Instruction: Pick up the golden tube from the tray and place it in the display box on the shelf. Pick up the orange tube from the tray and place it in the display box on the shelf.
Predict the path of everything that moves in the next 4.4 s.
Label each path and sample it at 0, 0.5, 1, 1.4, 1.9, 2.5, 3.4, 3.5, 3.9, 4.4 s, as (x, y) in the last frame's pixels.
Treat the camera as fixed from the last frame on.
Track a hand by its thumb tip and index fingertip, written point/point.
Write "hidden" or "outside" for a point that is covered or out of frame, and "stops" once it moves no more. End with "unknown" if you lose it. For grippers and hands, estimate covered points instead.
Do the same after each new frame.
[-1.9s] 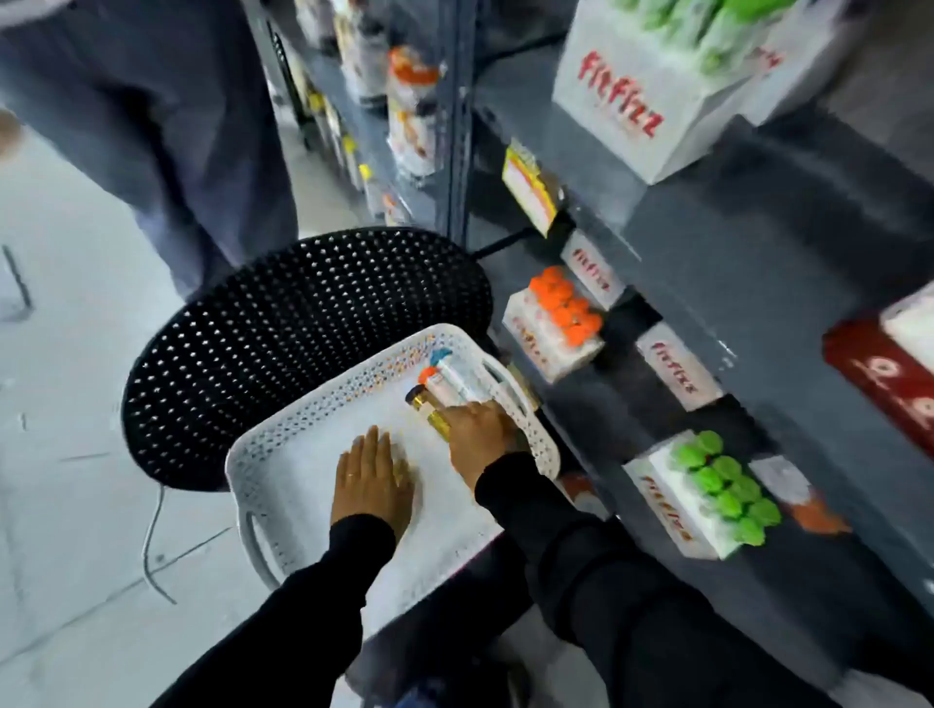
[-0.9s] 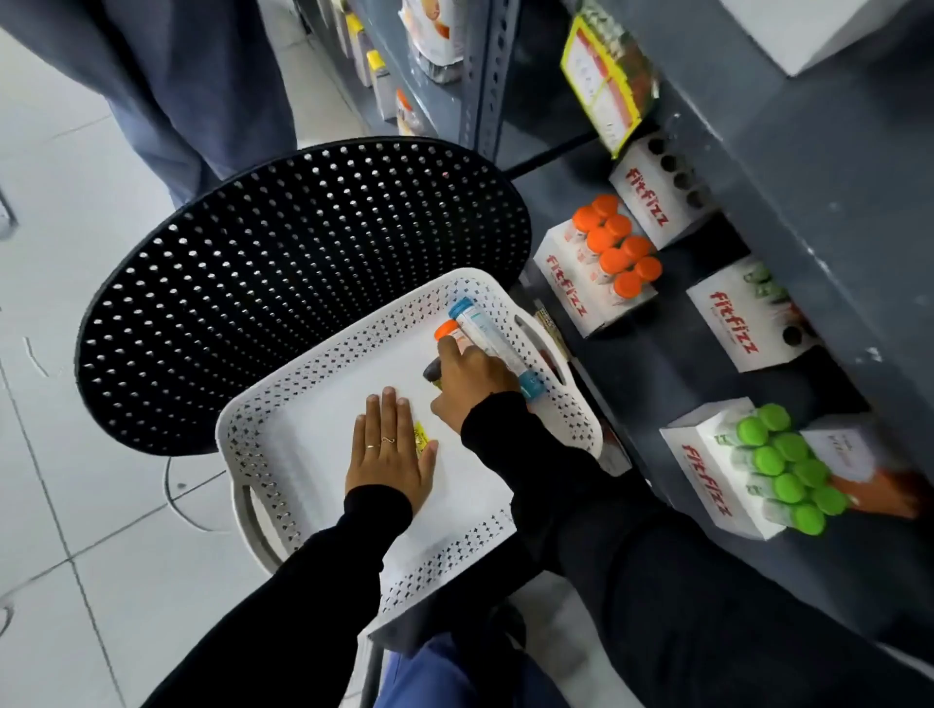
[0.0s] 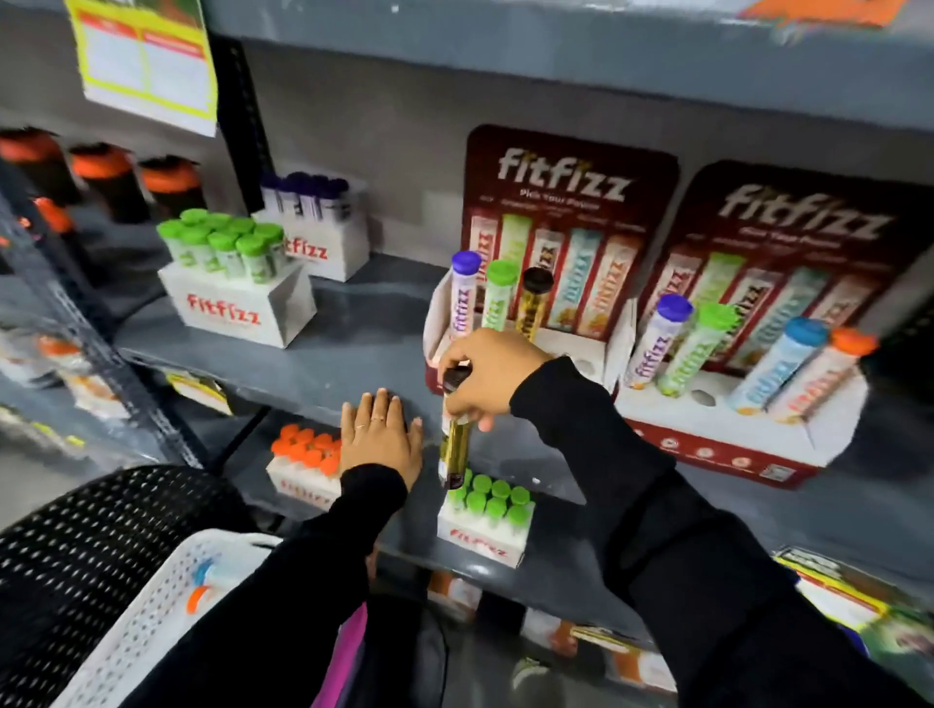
golden tube with black cap: (455, 432) (482, 422) (539, 413) (636, 356) (738, 354) stops
white tube with orange cap: (212, 599) (212, 599) (212, 599) (212, 599) (212, 599) (212, 599) (212, 599) (212, 599) (205, 599) (195, 621)
left hand: (414, 420)/(391, 397) (430, 419)/(403, 388) (431, 419)/(402, 393) (414, 425)/(389, 396) (426, 420)/(402, 392) (426, 420)/(403, 392) (347, 507)/(324, 485) (278, 573)/(249, 572) (216, 688)/(182, 701) (216, 693)/outside
right hand: (456, 401)/(446, 393) (473, 390)/(486, 371) (544, 385)/(529, 367) (639, 297)/(645, 279) (779, 301)/(775, 276) (766, 328)/(759, 316) (375, 469)/(359, 464) (321, 522)/(303, 517) (224, 598)/(213, 584) (203, 625)/(196, 590)

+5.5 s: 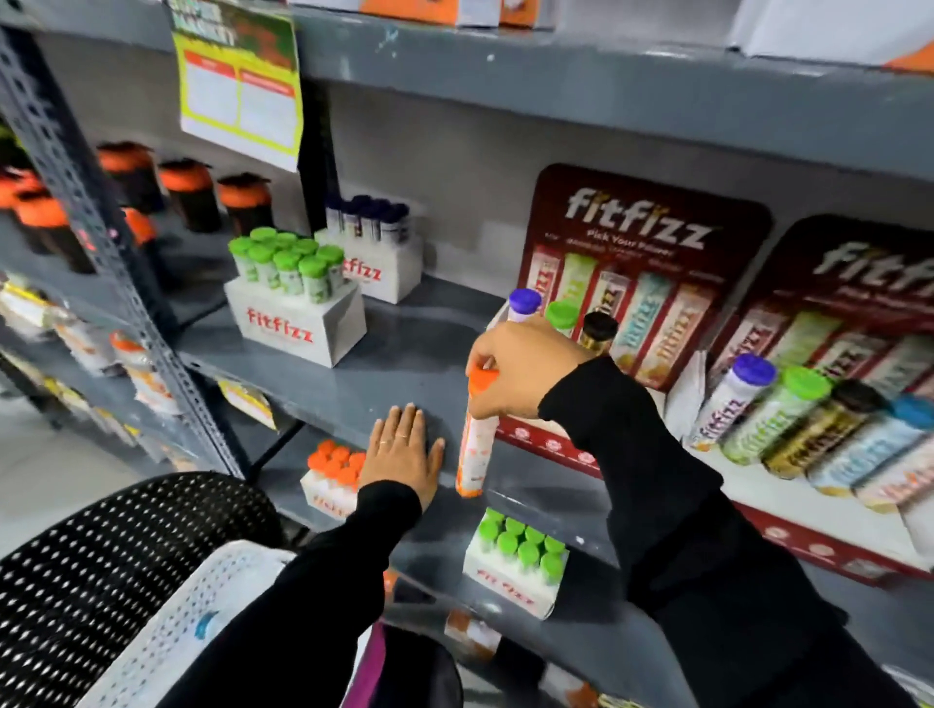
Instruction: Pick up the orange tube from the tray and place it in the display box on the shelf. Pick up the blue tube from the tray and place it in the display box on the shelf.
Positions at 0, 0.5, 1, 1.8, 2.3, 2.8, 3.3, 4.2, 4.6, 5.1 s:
white tube with orange cap: (476, 435) (520, 425) (635, 393) (670, 383) stops
light blue tube with blue cap: (213, 625) (213, 625) (213, 625) (213, 625) (213, 625) (214, 601) (227, 609) (478, 426) (539, 410) (605, 382)
left hand: (439, 440)/(415, 406) (439, 442)/(419, 403) (438, 435)/(420, 401) (436, 436)/(420, 403) (428, 452)/(404, 425) outside outside (430, 435)/(395, 412) (458, 437)/(428, 406) (459, 437)/(431, 406)
right hand: (472, 398)/(473, 380) (517, 379)/(508, 373) (614, 331)/(627, 331) (667, 342)/(680, 324) (463, 344)/(464, 339) (216, 593)/(218, 590) (228, 613)/(233, 588) (452, 384)/(489, 389) (546, 378)/(538, 371) (595, 331)/(608, 322)

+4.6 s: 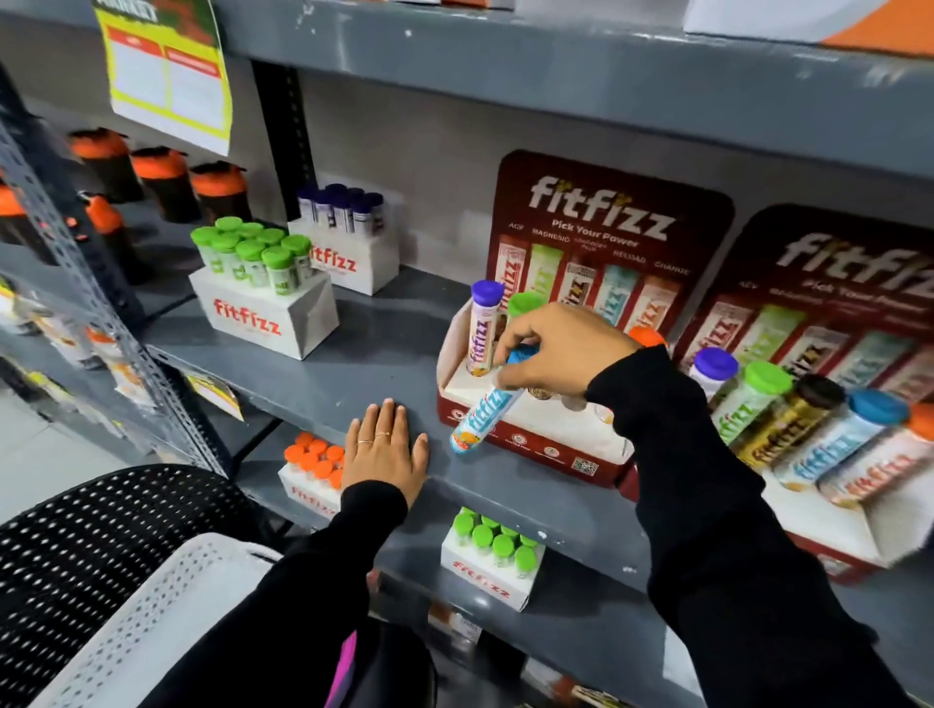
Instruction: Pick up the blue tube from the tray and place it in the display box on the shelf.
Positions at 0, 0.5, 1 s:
light blue tube with blue cap: (489, 406) (560, 377) (596, 355)
right hand: (498, 373)/(491, 366) (551, 325)/(565, 316) (590, 305)/(609, 299)

